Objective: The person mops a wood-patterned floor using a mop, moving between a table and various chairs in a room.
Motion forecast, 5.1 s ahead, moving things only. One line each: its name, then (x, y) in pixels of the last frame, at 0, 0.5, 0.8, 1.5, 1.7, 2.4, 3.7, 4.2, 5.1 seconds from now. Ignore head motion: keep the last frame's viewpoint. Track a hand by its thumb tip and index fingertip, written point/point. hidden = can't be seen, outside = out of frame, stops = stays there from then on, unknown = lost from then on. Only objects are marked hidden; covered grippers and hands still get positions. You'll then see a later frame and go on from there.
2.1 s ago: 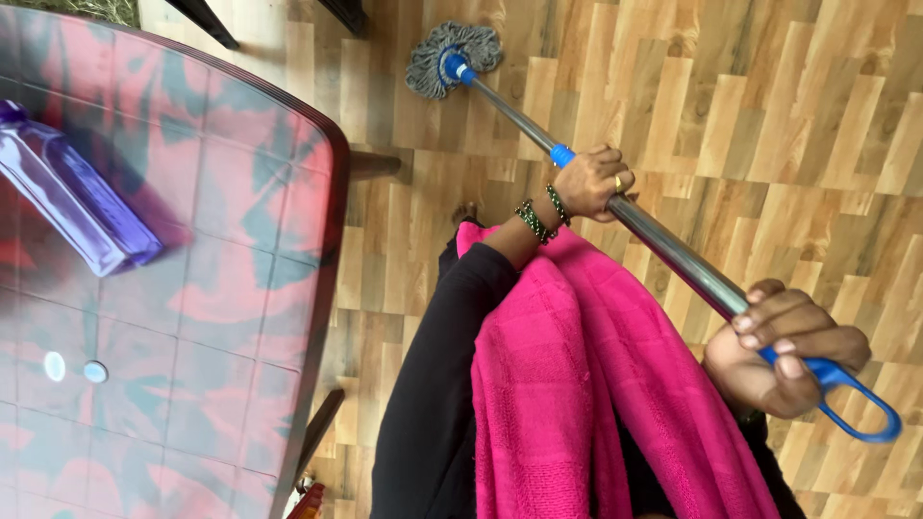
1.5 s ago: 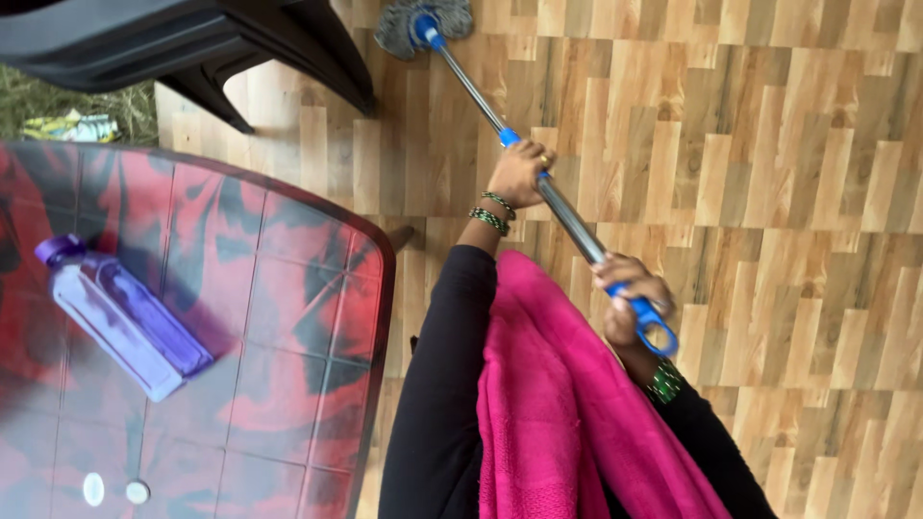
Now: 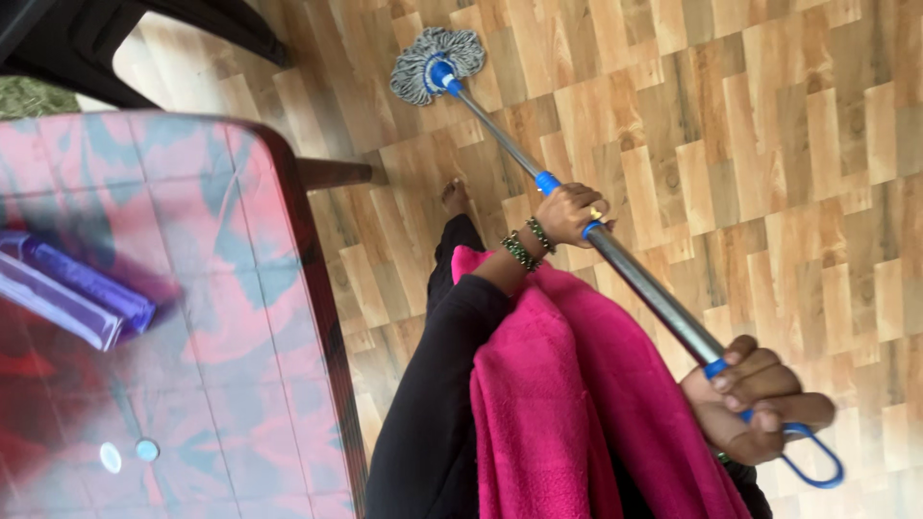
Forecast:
string mop with steel and blue handle: (547, 183) (467, 12) outside (589, 175) (635, 272) (609, 200) (591, 352) (540, 289) (451, 242)
left hand: (614, 223)/(600, 214) (533, 80)/(520, 66) (490, 23)/outside (646, 213)/(634, 182) (696, 313)/(692, 276) (644, 239)/(650, 225) (638, 360)/(639, 347) (591, 301)/(588, 288) (512, 243)/(495, 234)
right hand: (768, 416)/(766, 411) (620, 176)/(630, 180) (540, 81)/(551, 86) (813, 378)/(797, 365) outside/(877, 517) (820, 445)/(819, 444) outside (749, 509)/(763, 502) (579, 393)/(586, 387)

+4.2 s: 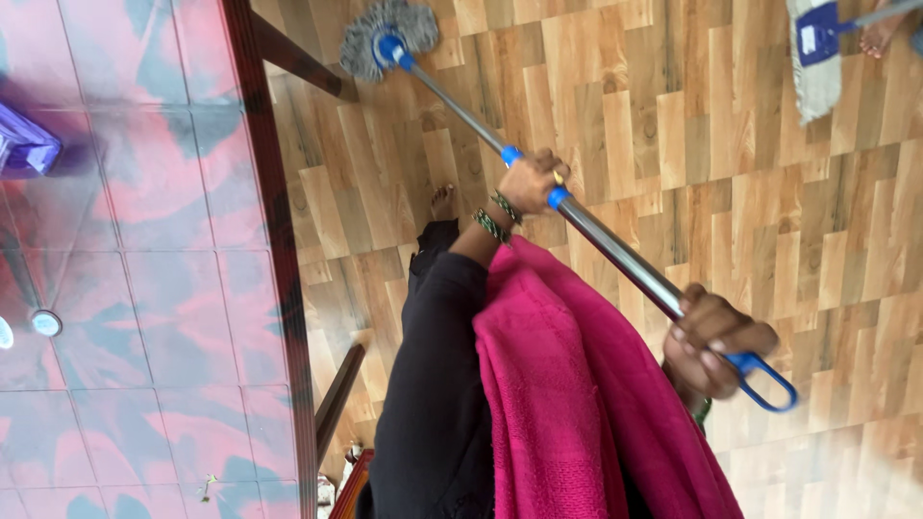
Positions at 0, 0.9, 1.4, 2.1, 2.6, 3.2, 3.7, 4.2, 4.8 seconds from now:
string mop with steel and blue handle: (512, 157) (419, 102) (527, 298) (502, 274) (423, 178) (485, 268) (610, 402) (617, 363) (603, 242)
left hand: (562, 197)/(561, 179) (485, 133)/(468, 123) (585, 294)/(567, 287) (560, 288)/(554, 278) (479, 208)/(475, 187) (525, 274)/(524, 257) (660, 453)/(670, 432) (661, 393)/(663, 384) (601, 236)/(603, 219)
right hand: (710, 353)/(725, 345) (545, 253)/(552, 249) (707, 503)/(703, 482) (698, 518)/(708, 514) (515, 392)/(526, 377) (586, 464)/(588, 457) unknown

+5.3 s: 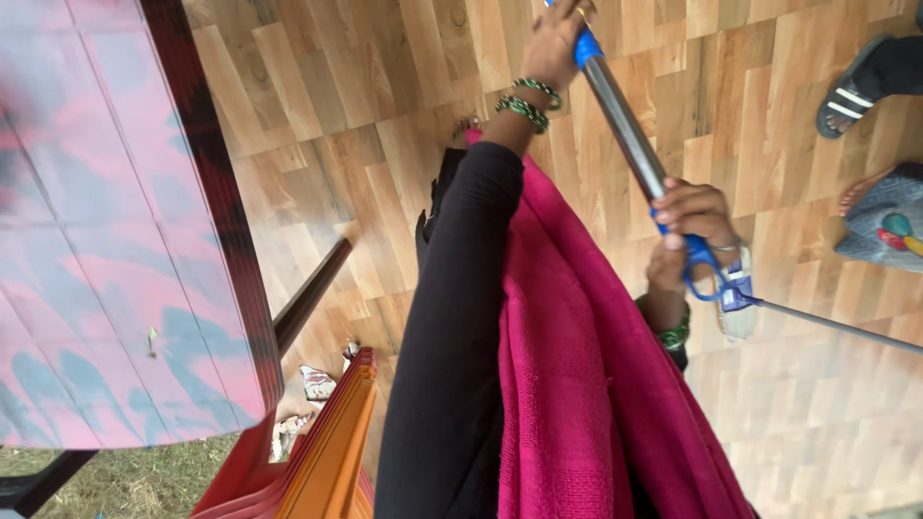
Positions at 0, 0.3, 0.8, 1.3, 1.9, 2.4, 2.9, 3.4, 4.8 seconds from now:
string mop with steel and blue handle: (584, 46) (634, 172) (705, 327) (733, 212) (715, 73) (767, 143) (684, 300) (613, 491) (461, 280)
left hand: (588, 46)/(589, 18) (669, 195)/(673, 170) (707, 313)/(716, 292) (712, 194)/(720, 175) (682, 71)/(695, 39) (777, 246)/(785, 226) (681, 369)/(672, 369) outside (520, 379)/(509, 396)
right hand: (673, 231)/(673, 227) (816, 425)/(805, 398) outside (916, 458)/outside (830, 263)/(832, 257) (772, 309)/(819, 266) (683, 330)/(681, 297) (578, 461)/(578, 459) (462, 246)/(456, 247)

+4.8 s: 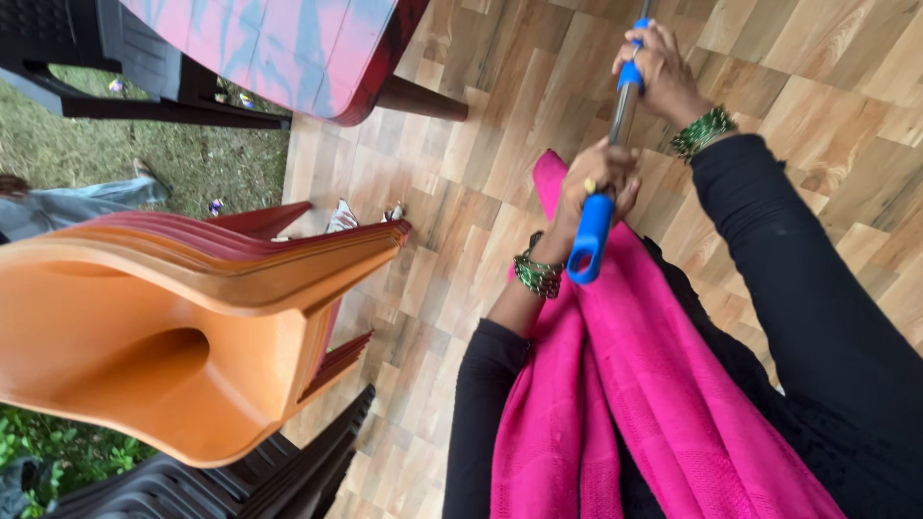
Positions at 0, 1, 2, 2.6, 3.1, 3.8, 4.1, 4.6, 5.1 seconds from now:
string mop with steel and blue handle: (632, 72) (405, 316) (485, 129) (498, 158) (417, 360) (422, 431) (461, 385) (538, 230) (528, 287)
left hand: (639, 184)/(616, 191) (356, 472)/(342, 472) (502, 235)/(477, 240) (510, 260)/(494, 275) (381, 488)/(380, 473) outside outside/(400, 514) (513, 309)/(499, 321) (494, 387)/(478, 393)
right hand: (626, 85)/(623, 78) (421, 321)/(419, 314) (503, 143)/(495, 131) (502, 160)/(500, 141) (431, 333)/(434, 318) (433, 391)/(444, 387) (467, 342)/(479, 333) (547, 204)/(546, 195) (539, 249)/(541, 237)

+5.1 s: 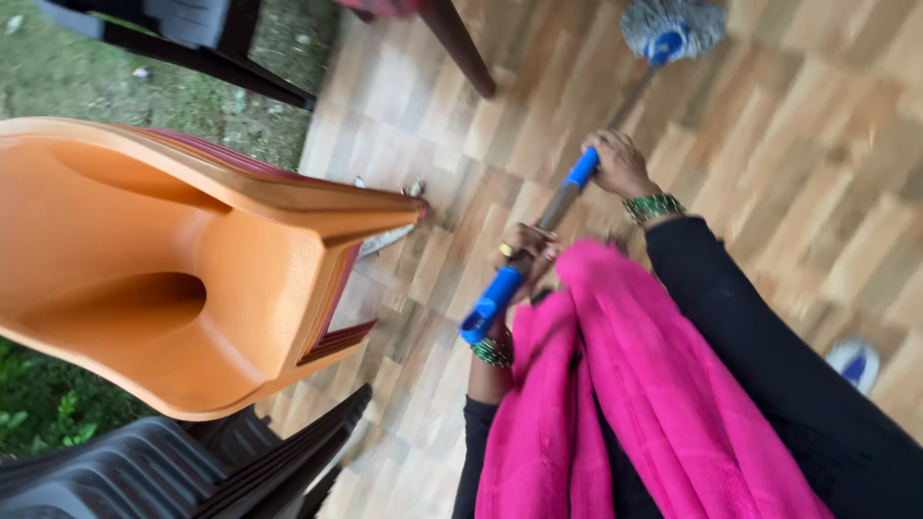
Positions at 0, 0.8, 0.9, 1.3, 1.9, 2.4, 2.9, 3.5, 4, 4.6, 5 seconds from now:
string mop with steel and blue handle: (583, 167) (509, 343) (532, 338) (613, 283) (749, 213) (722, 230) (637, 293) (524, 469) outside (553, 331) (548, 275)
left hand: (556, 247)/(537, 254) (431, 438)/(420, 431) (458, 433)/(443, 428) (575, 385)/(548, 382) (753, 336)/(732, 324) (712, 310)/(716, 292) (619, 335)/(636, 327) outside outside (536, 400)/(545, 398) (529, 328)/(540, 332)
right hand: (583, 160)/(585, 145) (526, 307)/(528, 301) (545, 304)/(547, 297) (617, 256)/(621, 251) (724, 192)/(732, 177) (659, 330)/(732, 280) (549, 381)/(573, 379) outside outside (471, 444)/(475, 451) (461, 374)/(484, 371)

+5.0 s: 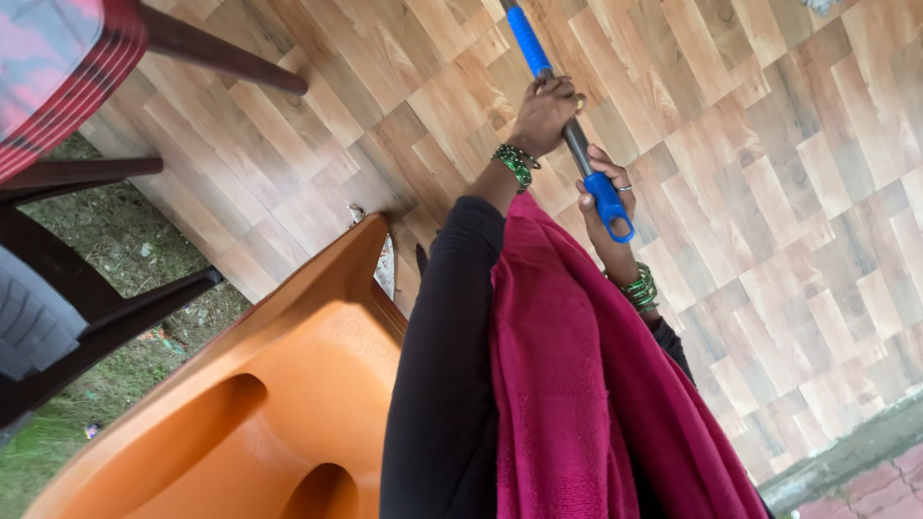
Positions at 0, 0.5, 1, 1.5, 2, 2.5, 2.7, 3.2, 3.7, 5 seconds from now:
string mop with steel and blue handle: (528, 43) (617, 243) (609, 321) (550, 273) (476, 131) (510, 212) (541, 304) (577, 377) (608, 299) (566, 358)
left hand: (567, 121)/(579, 109) (675, 301)/(689, 278) (682, 406)/(699, 362) (614, 359)/(620, 325) (535, 196)/(529, 184) (546, 273)/(547, 264) (566, 359)/(572, 350) (543, 410)/(550, 395) (553, 292)/(575, 278) (431, 475)/(448, 452)
right hand: (583, 190)/(593, 165) (751, 403)/(809, 374) outside/(787, 507) (704, 492)/(704, 480) (530, 295)/(543, 295) (571, 374)/(572, 377) (606, 514)/(601, 509) outside (481, 358)/(515, 378) (486, 318)/(509, 316)

